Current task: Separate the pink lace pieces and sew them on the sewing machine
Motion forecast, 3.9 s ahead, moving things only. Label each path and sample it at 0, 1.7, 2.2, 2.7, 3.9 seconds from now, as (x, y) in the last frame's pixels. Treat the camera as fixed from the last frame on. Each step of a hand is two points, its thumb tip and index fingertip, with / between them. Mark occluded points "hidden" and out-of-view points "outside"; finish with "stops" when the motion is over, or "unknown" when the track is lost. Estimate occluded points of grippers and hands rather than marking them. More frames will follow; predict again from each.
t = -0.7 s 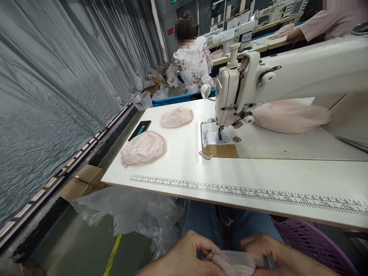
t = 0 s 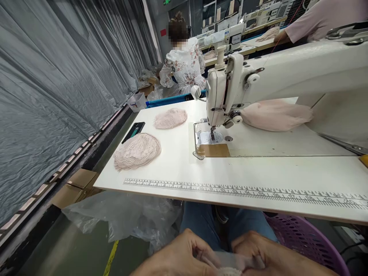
pink lace piece with sheer mesh layer: (229, 265) (230, 271) (229, 273) outside (231, 270)
left hand: outside/(222, 269) outside outside outside outside

